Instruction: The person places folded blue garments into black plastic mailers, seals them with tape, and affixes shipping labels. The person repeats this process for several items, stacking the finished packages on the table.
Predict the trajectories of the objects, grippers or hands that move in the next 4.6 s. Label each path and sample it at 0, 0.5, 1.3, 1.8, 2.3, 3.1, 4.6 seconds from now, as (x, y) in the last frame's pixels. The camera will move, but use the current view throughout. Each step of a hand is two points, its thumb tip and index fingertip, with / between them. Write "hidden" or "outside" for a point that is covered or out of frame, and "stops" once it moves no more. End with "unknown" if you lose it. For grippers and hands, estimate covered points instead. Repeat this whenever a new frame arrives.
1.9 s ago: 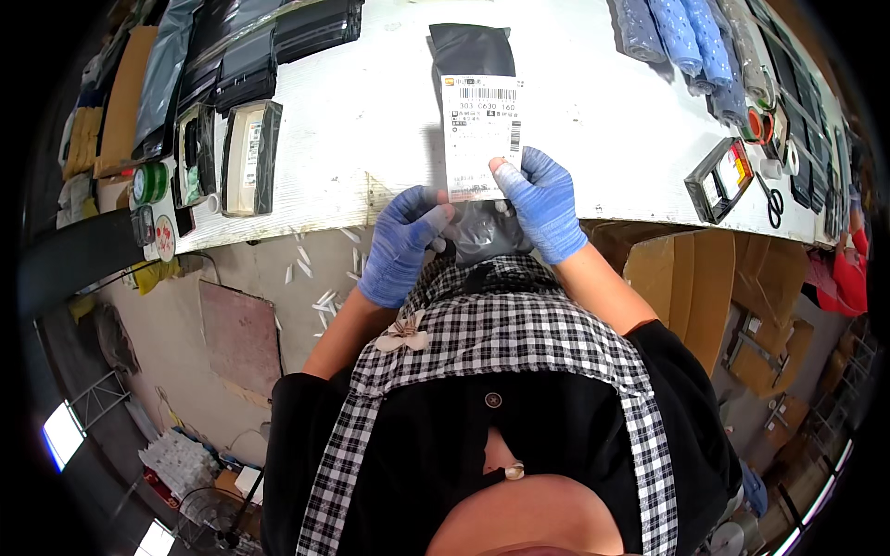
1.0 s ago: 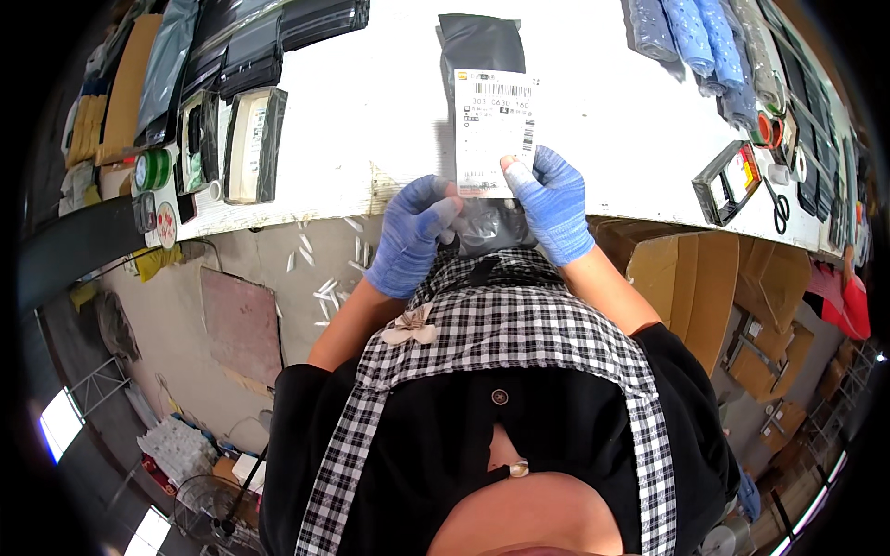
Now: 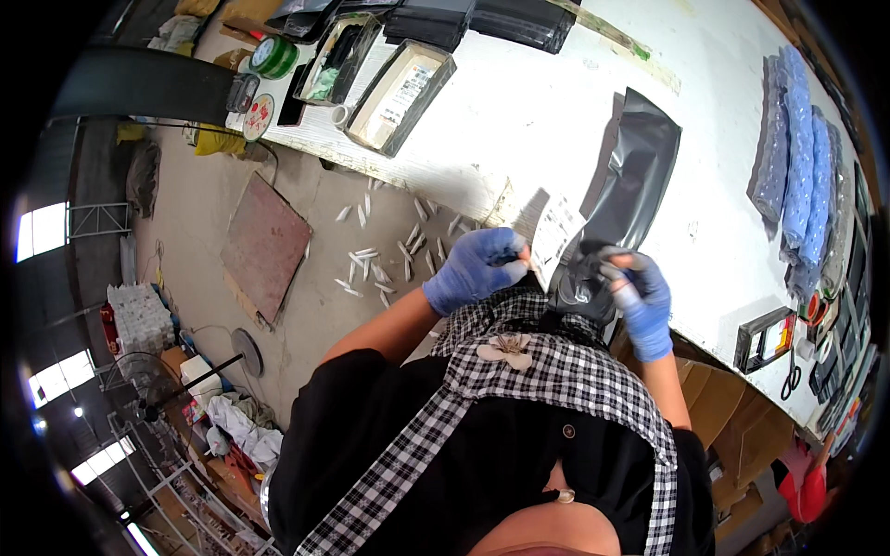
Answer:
small black plastic mailer: (624, 202) (624, 202) (613, 201) (619, 203) (619, 203) (608, 185) (619, 227)
white shipping label: (555, 239) (576, 266) (650, 176) (647, 190) stops
orange tape dispenser: (815, 309) (815, 309) (815, 309) (815, 309) (815, 309) (805, 303) (650, 357)
left hand: (521, 268)/(519, 263) (547, 273)/(550, 270) (562, 312)/(555, 289) (518, 279)/(520, 260) (518, 214)/(520, 186) (573, 291)/(549, 220) (537, 246)/(536, 247)
right hand: (611, 280)/(614, 265) (598, 259)/(595, 261) (607, 208)/(635, 171) (588, 304)/(616, 266) (670, 280)/(695, 268) (798, 299)/(793, 316) (641, 363)/(662, 340)

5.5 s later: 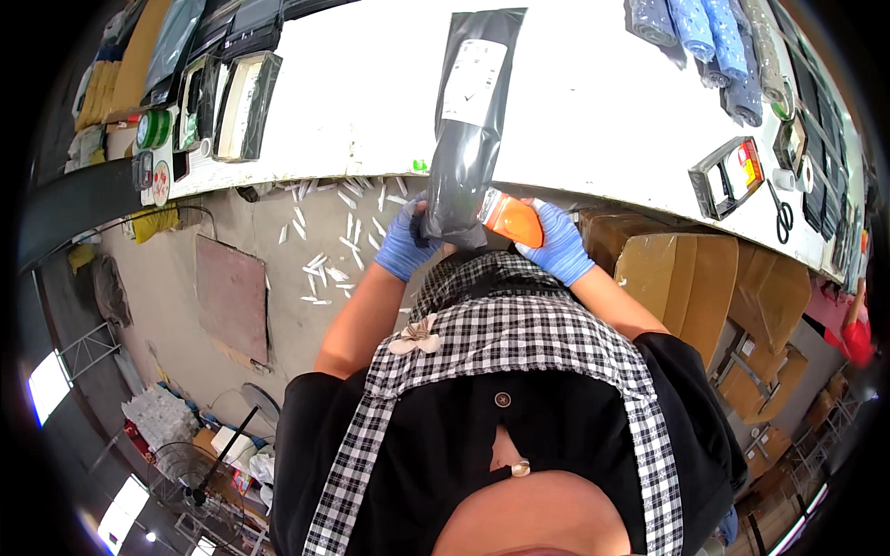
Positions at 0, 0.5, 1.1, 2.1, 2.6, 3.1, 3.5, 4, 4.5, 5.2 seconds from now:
small black plastic mailer: (470, 125) (440, 122) (416, 94) (406, 97) (393, 100) hidden hidden hidden hidden hidden
white shipping label: (473, 82) (450, 68) hidden (428, 61) hidden hidden hidden hidden hidden hidden
orange tape dispenser: (513, 218) (463, 207) (392, 186) (503, 248) (577, 116) (577, 116) (564, 130) (658, 73) stops
left hand: (421, 200)/(447, 192) (399, 226)/(353, 195) (366, 189)/(371, 172) (356, 180)/(337, 170) (384, 176)/(369, 151) (494, 99)/(475, 60) (537, 157)/(516, 147) (505, 127)/(515, 120) (548, 3)/outside outside
right hand: (519, 238)/(524, 202) (479, 229)/(484, 190) (418, 207)/(423, 162) (512, 249)/(500, 218) (482, 174)/(503, 146) unknown

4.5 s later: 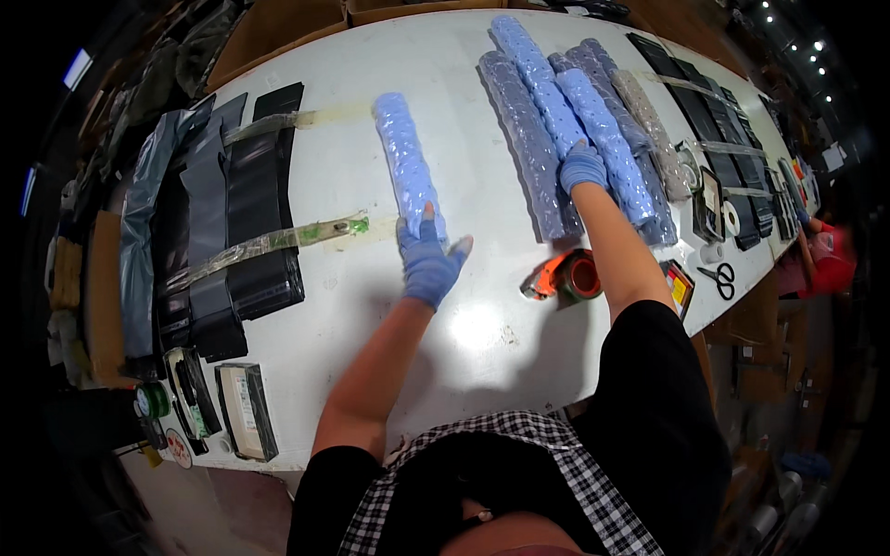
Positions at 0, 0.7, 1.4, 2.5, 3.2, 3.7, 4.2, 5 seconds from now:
short blue rolled mat: (407, 164) (471, 134) (492, 142) stops
long blue rolled mat: (545, 97) (550, 124) (426, 264) (447, 276) (558, 411) (573, 421) (473, 460) (475, 460)
large black plastic mailer: hidden hidden hidden hidden hidden (356, 333) (354, 279) (364, 296)
left hand: (459, 242)/(426, 205) (489, 184)/(487, 166) (214, 294)/(213, 286) unknown
right hand: (570, 159)/(586, 143) (577, 137)/(557, 136) (447, 315)/(474, 269) (454, 289)/(471, 252) (573, 462)/(567, 406) (587, 476)/(580, 416) (566, 512)/(554, 457) (553, 501)/(530, 448)

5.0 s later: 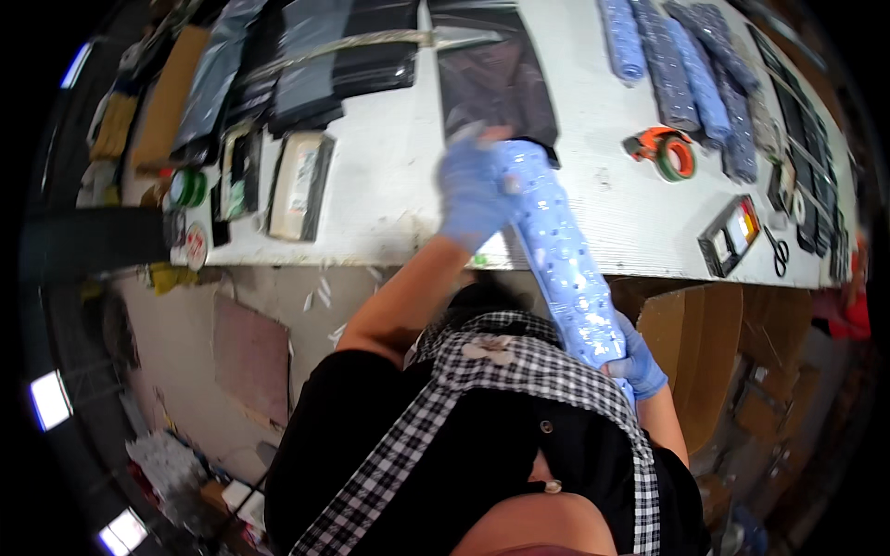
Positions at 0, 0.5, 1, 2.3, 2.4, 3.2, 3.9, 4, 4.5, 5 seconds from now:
long blue rolled mat: (562, 264) (562, 250) (553, 245) (520, 289) (525, 288) (469, 207) (540, 209) (540, 209) (541, 214) (544, 216)
large black plastic mailer: (494, 72) (483, 59) (503, 41) (522, 129) (524, 126) (480, 77) (550, 86) (551, 90) (558, 91) (550, 97)
small white card: hidden hidden hidden hidden hidden (704, 237) (715, 244) (730, 237) (559, 212) hidden
left hand: (505, 167)/(494, 140) (483, 181)/(473, 166) (486, 126)/(481, 112) (478, 287)/(479, 284) (474, 283)/(475, 280) (470, 160)/(465, 162) (517, 204)/(531, 166) (517, 206)/(534, 171) (553, 181)/(557, 169) (527, 198)/(535, 163)
right hand: (608, 370)/(593, 308) (593, 341)/(599, 281) (570, 319)/(590, 265) (568, 279)/(560, 265) (567, 280)/(559, 267) (705, 248)/(710, 246) (723, 247)/(723, 249) (728, 245)/(728, 247) (563, 206)/(570, 203) (559, 209)/(571, 188)

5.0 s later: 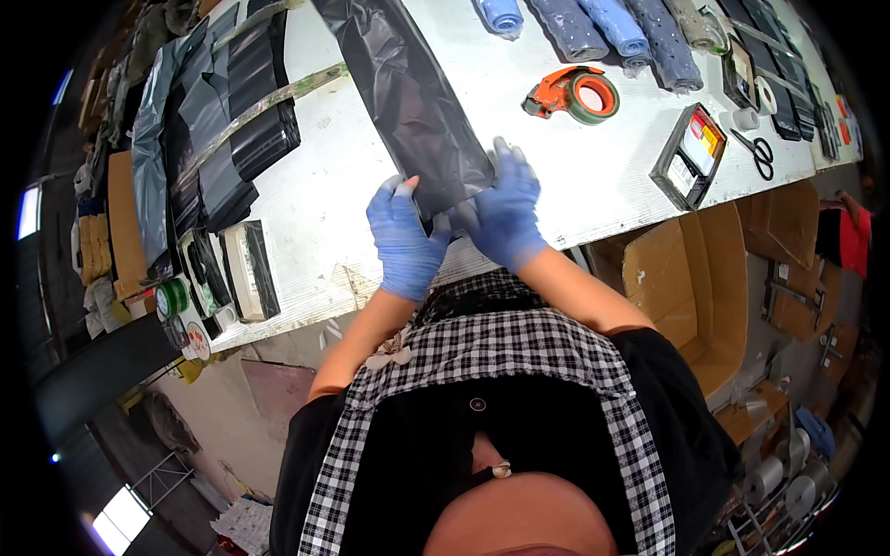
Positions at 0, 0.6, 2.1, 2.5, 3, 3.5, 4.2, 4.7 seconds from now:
large black plastic mailer: (410, 100) (415, 114) (411, 206) (415, 202) (405, 196) (395, 206) (411, 192) (381, 200)
left hand: (429, 212)/(415, 180) (421, 218)/(402, 197) (412, 320)/(412, 317) (411, 318)/(407, 310) (410, 271)/(419, 271) (397, 310)/(406, 301) (430, 290)/(432, 286) (260, 281)/(254, 268)
right hand: (470, 207)/(474, 181) (465, 272)/(450, 247) (471, 309)/(474, 297) (444, 326)/(443, 317) (532, 258)/(527, 243) (483, 283)/(484, 275) (486, 254)/(474, 266) (501, 243)/(501, 240)

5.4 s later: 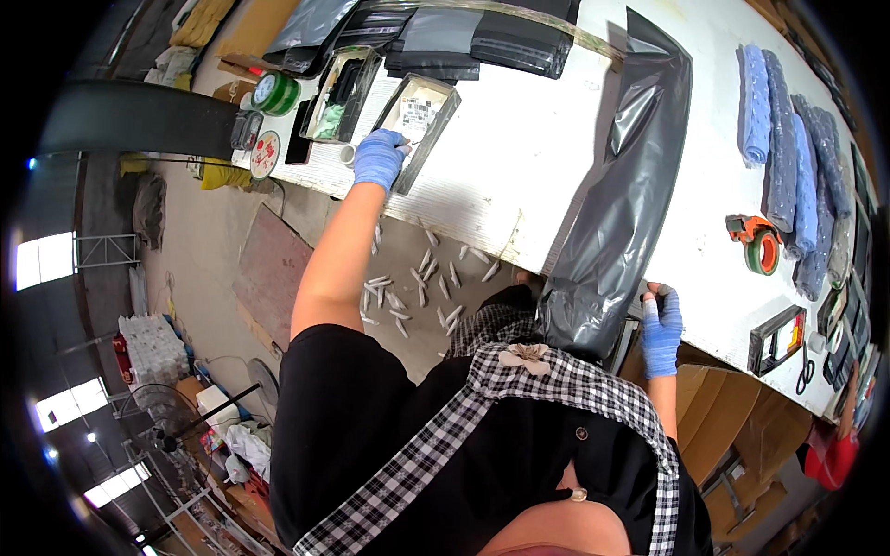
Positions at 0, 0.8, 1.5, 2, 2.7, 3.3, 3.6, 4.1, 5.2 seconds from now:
orange tape dispenser: (755, 242) (755, 242) (755, 242) (755, 242) (755, 242) (755, 242) (755, 242) (748, 239) (551, 354)
large black plastic mailer: (623, 195) (623, 195) (623, 195) (623, 195) (623, 195) (623, 195) (626, 201) (609, 193) (566, 220)
white shipping label: (416, 118) (633, 235) (634, 259) (599, 254) (570, 259) (641, 159) (620, 144) (588, 152) (588, 152)
left hand: (410, 150)/(404, 143) (565, 297)/(566, 266) (589, 315)/(588, 315) (591, 314)/(593, 308) (566, 296)/(561, 295) (480, 298)/(481, 281) (555, 327)/(553, 298) (528, 306)/(531, 300) (516, 317)/(516, 321)
right hand: (648, 295)/(650, 287) (624, 268)/(618, 257) (633, 299)/(631, 279) (604, 326)/(624, 305) (644, 288)/(633, 284) (614, 211)/(632, 180) (616, 158)/(654, 129) (733, 276)/(750, 257) (555, 378)/(578, 343)

